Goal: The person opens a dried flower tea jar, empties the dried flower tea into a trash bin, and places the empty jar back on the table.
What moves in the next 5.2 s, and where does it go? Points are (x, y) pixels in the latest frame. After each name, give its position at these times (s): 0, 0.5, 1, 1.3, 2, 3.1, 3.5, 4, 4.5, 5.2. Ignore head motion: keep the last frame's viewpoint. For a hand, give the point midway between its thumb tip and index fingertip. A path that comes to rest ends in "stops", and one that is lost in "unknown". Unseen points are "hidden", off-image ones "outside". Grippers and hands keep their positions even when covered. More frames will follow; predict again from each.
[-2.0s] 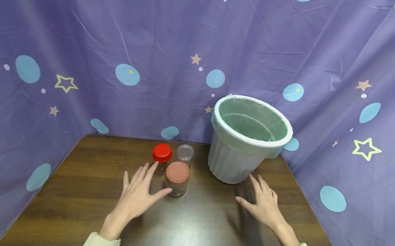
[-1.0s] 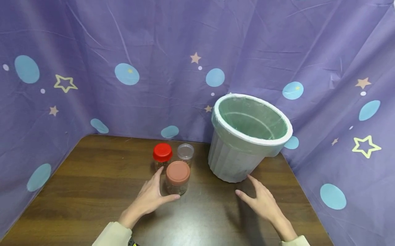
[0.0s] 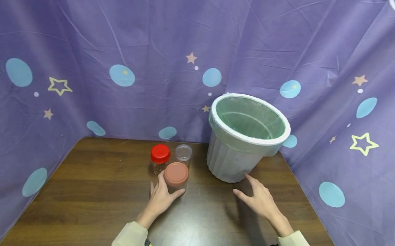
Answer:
clear jar of dried flower tea: (176, 186) (177, 187) (182, 189) (185, 190) (193, 192) (206, 196) stops
reddish-brown jar lid: (176, 174) (178, 176) (185, 179) (190, 181) (200, 186) (214, 191) (217, 194) (217, 193) (217, 189) (215, 188)
left hand: (170, 179) (172, 181) (178, 184) (180, 185) (190, 190) (203, 195) (207, 198) (209, 199) (208, 194) (208, 195)
right hand: (235, 181) (234, 181) (234, 182) (234, 181) (232, 181) (221, 183) (213, 184) (209, 185) (210, 181) (205, 181)

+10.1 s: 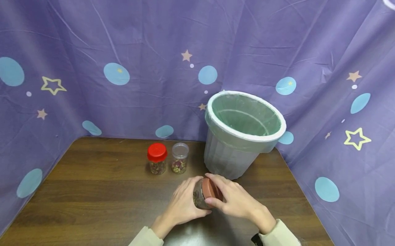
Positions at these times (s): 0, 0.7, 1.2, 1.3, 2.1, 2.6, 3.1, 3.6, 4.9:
right hand: (201, 186) (203, 180) (205, 176) (205, 177) (203, 181) (203, 184) (202, 188) (201, 187) (207, 181)

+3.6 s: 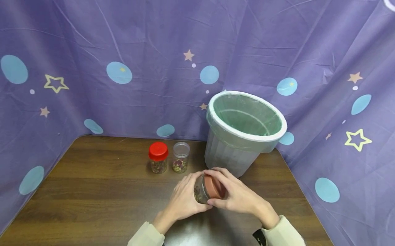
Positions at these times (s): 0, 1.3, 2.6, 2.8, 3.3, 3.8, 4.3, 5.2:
reddish-brown jar lid: (213, 187) (215, 188) (215, 186) (215, 186) (215, 186) (216, 184) (223, 181) (232, 183)
right hand: (202, 186) (208, 180) (205, 176) (206, 177) (205, 178) (206, 178) (213, 173) (224, 176)

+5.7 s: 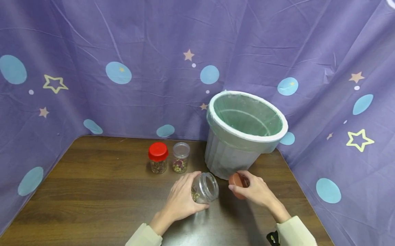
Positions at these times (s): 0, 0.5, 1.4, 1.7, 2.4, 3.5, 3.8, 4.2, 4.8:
reddish-brown jar lid: (238, 186) (242, 187) (248, 188) (249, 189) (250, 190) (251, 193) (251, 194) stops
right hand: (229, 179) (233, 180) (240, 182) (242, 183) (242, 183) (244, 187) (243, 189) stops

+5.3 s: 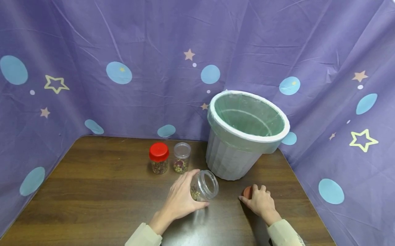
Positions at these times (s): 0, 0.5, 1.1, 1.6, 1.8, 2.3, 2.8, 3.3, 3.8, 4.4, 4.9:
clear jar of dried flower tea: (203, 186) (202, 184) (197, 181) (191, 171) (191, 168) (190, 157) (189, 151) (191, 141) (192, 127) (196, 112) (207, 100)
left hand: (200, 187) (199, 185) (193, 182) (188, 172) (188, 168) (187, 157) (186, 152) (187, 141) (187, 128) (191, 114) (203, 100)
right hand: (243, 192) (244, 189) (258, 170) (277, 152) (285, 142) (293, 125) (290, 119) (283, 122) (280, 129) stops

